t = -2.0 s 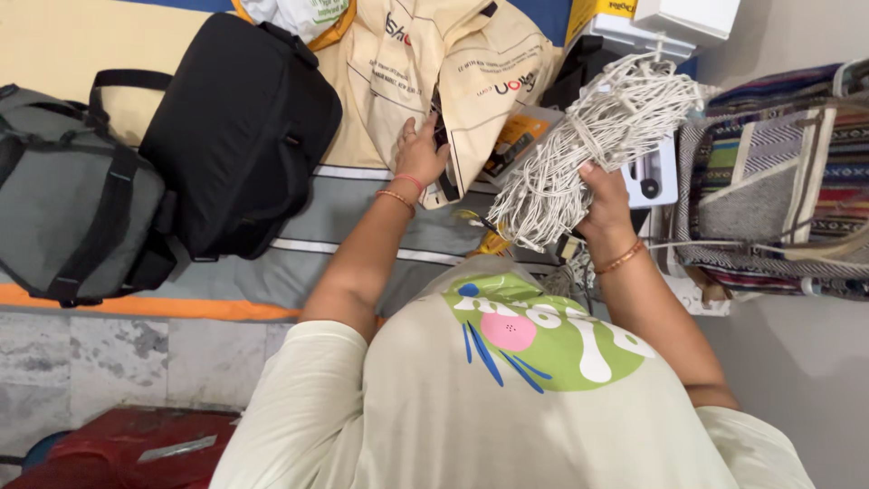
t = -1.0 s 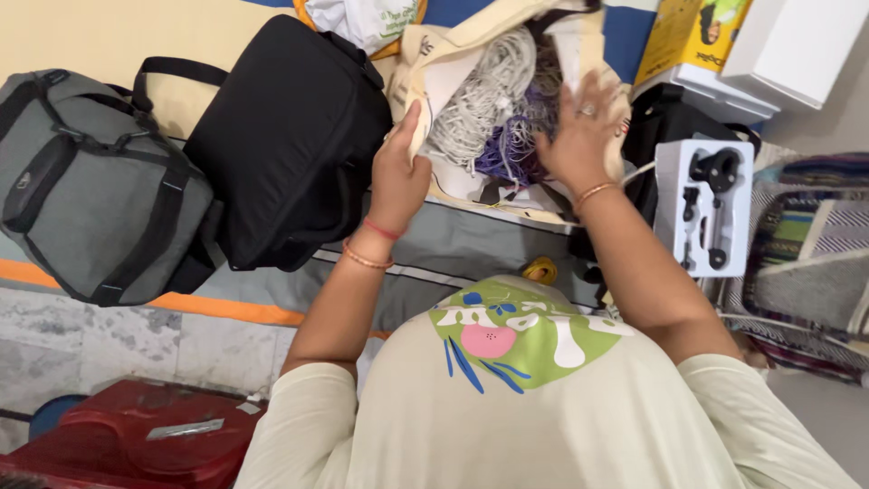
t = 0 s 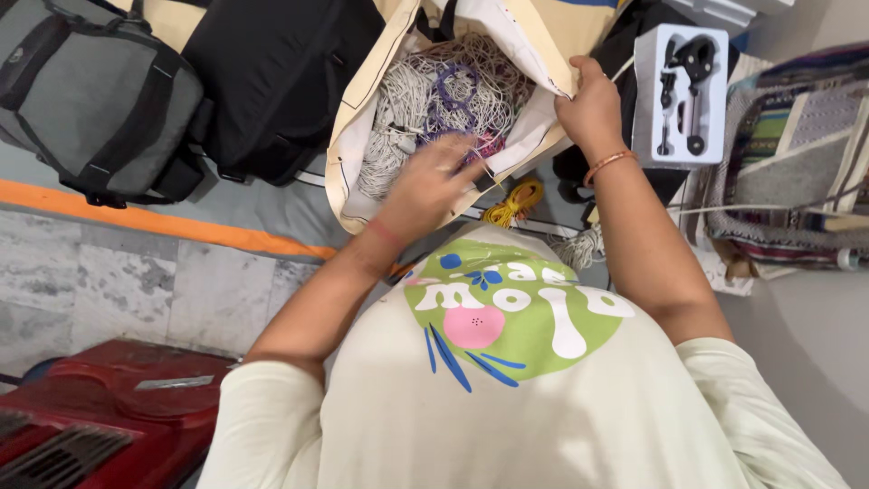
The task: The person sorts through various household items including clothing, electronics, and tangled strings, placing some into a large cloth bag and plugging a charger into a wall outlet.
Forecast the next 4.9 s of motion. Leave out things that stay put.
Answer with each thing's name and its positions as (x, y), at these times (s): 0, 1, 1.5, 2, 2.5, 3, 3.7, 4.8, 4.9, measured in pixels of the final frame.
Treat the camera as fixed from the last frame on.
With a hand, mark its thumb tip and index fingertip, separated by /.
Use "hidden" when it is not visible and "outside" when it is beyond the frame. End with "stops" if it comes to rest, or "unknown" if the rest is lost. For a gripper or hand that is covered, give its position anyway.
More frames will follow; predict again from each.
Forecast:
cream cloth tote bag: (448, 109) (452, 138) (455, 126) outside stops
yellow cord coil with orange plug: (513, 202) (513, 202) (513, 202) (516, 199) (508, 206) (480, 178) (433, 102) (440, 127) (440, 127)
small white string light bundle with yellow controller: (581, 247) (581, 247) (581, 247) (561, 265) (630, 284) (597, 224) (472, 105) hidden hidden
left hand: (457, 189)/(473, 158) (429, 131)/(420, 105) (520, 200)/(546, 165) (510, 229)/(502, 187) (507, 232)/(497, 212) (496, 212)/(482, 184) (408, 140)/(413, 109) (339, 65)/outside (343, 65)/outside
right hand: (560, 97)/(576, 61) (579, 155)/(600, 138) (580, 250)/(601, 263) (561, 276)/(570, 260) (632, 299)/(623, 278) (603, 240)/(581, 210) (468, 132)/(489, 114) outside outside

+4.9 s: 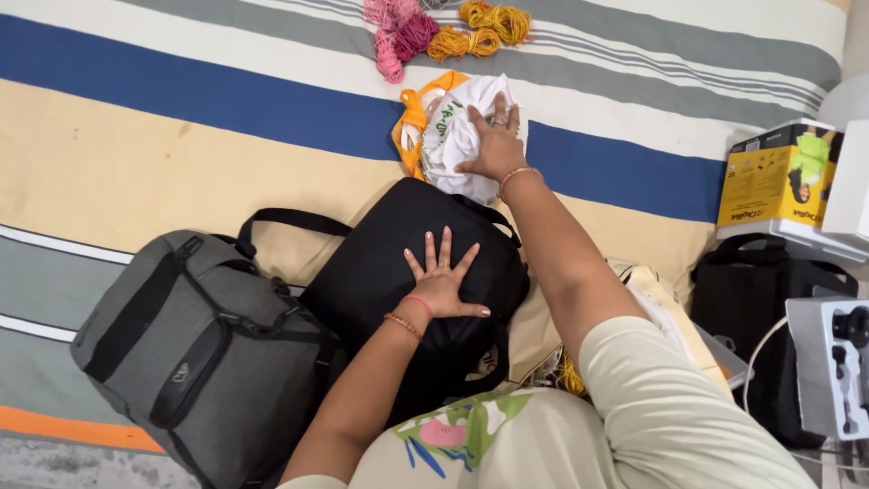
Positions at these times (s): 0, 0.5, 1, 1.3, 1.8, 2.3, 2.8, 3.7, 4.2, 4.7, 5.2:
white plastic bag with green print: (466, 136) (479, 142) (611, 170) (623, 214) (637, 210) (637, 210) (637, 210) (637, 210) (625, 215) (719, 146) (696, 125)
orange printed bag: (415, 122) (415, 122) (415, 122) (415, 122) (459, 134) (453, 129) (520, 111) (672, 129) (654, 122) stops
right hand: (464, 172)/(474, 109) (504, 146)/(502, 126) (642, 173)/(646, 159) (625, 226)/(643, 210) (493, 171)/(495, 179) (488, 149)/(486, 149) (581, 116)/(577, 110) (689, 154)/(715, 148) (644, 215)/(648, 198) (777, 138)/(784, 119) (724, 122)/(745, 107)

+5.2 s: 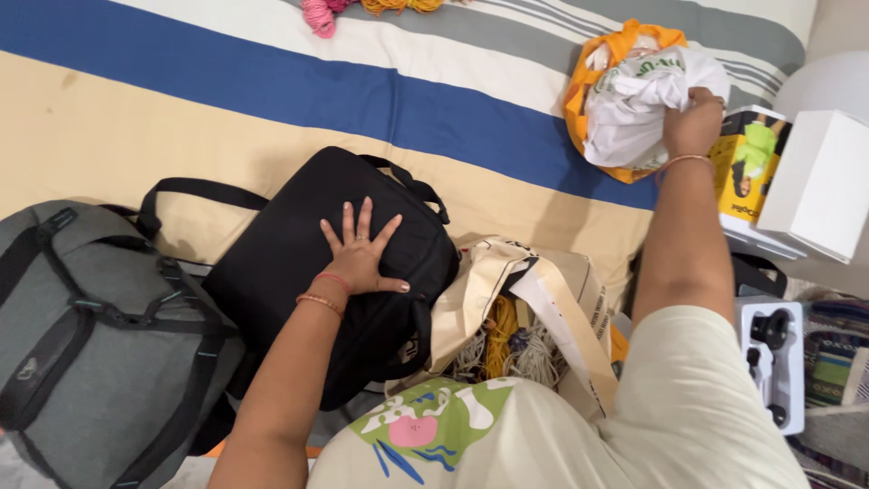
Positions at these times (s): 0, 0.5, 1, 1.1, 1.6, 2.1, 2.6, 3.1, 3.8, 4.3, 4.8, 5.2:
cream cloth tote bag: (523, 323) (523, 323) (523, 323) (523, 323) (523, 323) (523, 323) (523, 323) (516, 350) (530, 351) (512, 327) (519, 304) (563, 316)
bunch of yellow-orange string bundles: (401, 4) (401, 4) outside outside (419, 71) (533, 174) (532, 355) (492, 356) stops
left hand: (407, 292)/(398, 217) (406, 261)/(404, 191) (408, 227)/(404, 174) (407, 227)/(403, 176) (410, 222)/(404, 175) (415, 217)/(400, 175) (422, 332)/(414, 282) (416, 355)/(425, 317) (427, 416)/(423, 402) (397, 430)/(390, 423) (390, 427)/(385, 417) (309, 347)/(306, 335)
right hand: (672, 108)/(694, 93) (488, 96)/(508, 47) (409, 21)/outside (407, 23)/outside (441, 95)/(448, 82) (544, 199)/(541, 177) (540, 373)/(533, 348) (566, 420)/(577, 400) (680, 376)/(676, 360) (686, 372)/(682, 361) (677, 392)/(678, 381) (552, 377)/(555, 363)

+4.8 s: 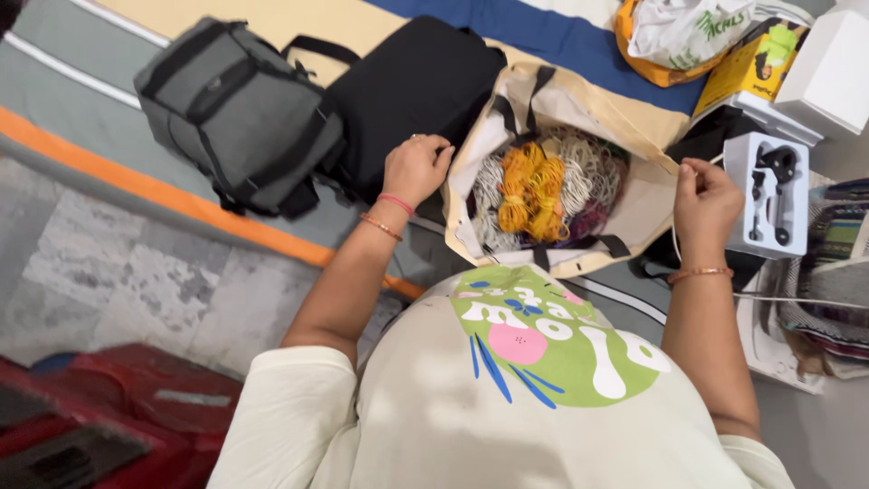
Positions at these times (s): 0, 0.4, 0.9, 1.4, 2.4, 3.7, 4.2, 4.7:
cream cloth tote bag: (557, 170) (537, 165) stops
magenta string bundle: outside outside outside outside outside (470, 191) stops
left hand: (449, 149)/(445, 148) (399, 94)/(398, 90) (406, 101)/(429, 55) (415, 101)/(453, 50) (418, 101)/(453, 47) (436, 105)/(442, 74) (401, 104)/(426, 49) (408, 106)/(432, 54)
right hand: (683, 167)/(686, 165) (580, 115)/(584, 112) (440, 64)/(441, 44) outside outside (512, 173)/(534, 150) (472, 15)/outside outside

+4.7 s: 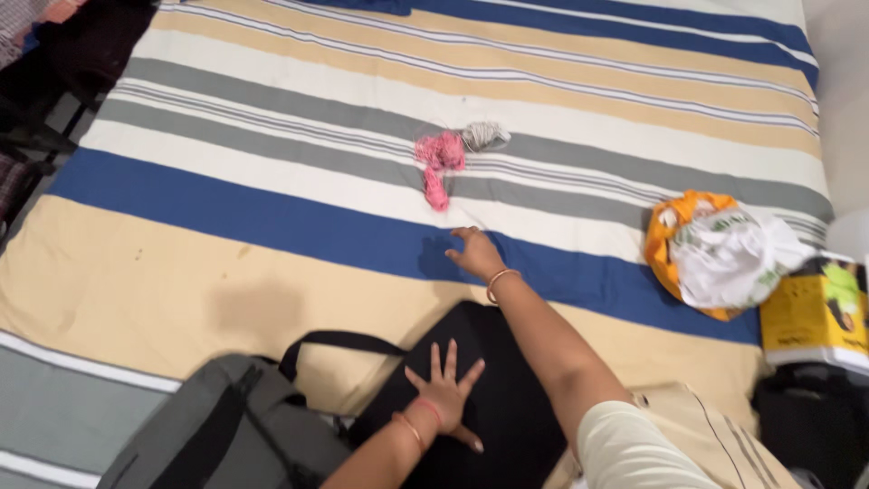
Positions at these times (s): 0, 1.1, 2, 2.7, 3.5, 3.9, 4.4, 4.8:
light pink string bundle: (434, 187) (476, 217) outside outside outside outside outside outside
left hand: (477, 454)/(480, 361) (477, 450)/(483, 358) (538, 439)/(535, 360) outside outside outside outside outside
right hand: (448, 254)/(455, 235) (477, 226)/(475, 219) outside outside outside outside outside outside

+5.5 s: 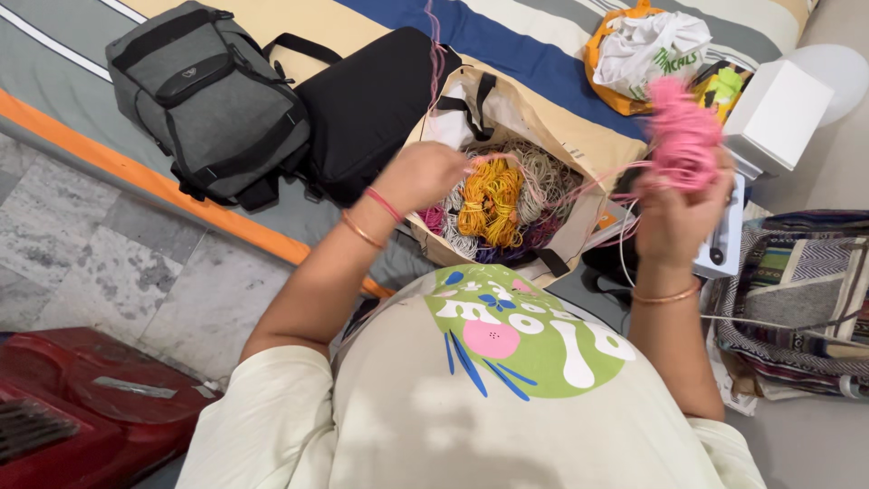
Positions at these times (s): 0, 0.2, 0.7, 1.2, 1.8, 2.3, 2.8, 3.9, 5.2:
light pink string bundle: (683, 139) (568, 162) (516, 218) (540, 202) (569, 251) (574, 222) (626, 288) (561, 256) (522, 200)
left hand: (467, 176)/(457, 176) (527, 216)/(520, 209) (491, 167)/(519, 127) (504, 182)/(494, 189) (489, 168)/(482, 167) (585, 243)/(572, 241) (526, 231)/(544, 181) (553, 265)/(541, 255) (478, 136)/(469, 141)
right hand: (655, 176)/(702, 151) (547, 231)/(587, 166) (549, 219)/(546, 209) (554, 208)/(559, 164) (606, 252)/(585, 234) (532, 222)/(519, 203) (668, 275)/(641, 258) (527, 244)/(515, 202) (538, 206)/(527, 172)

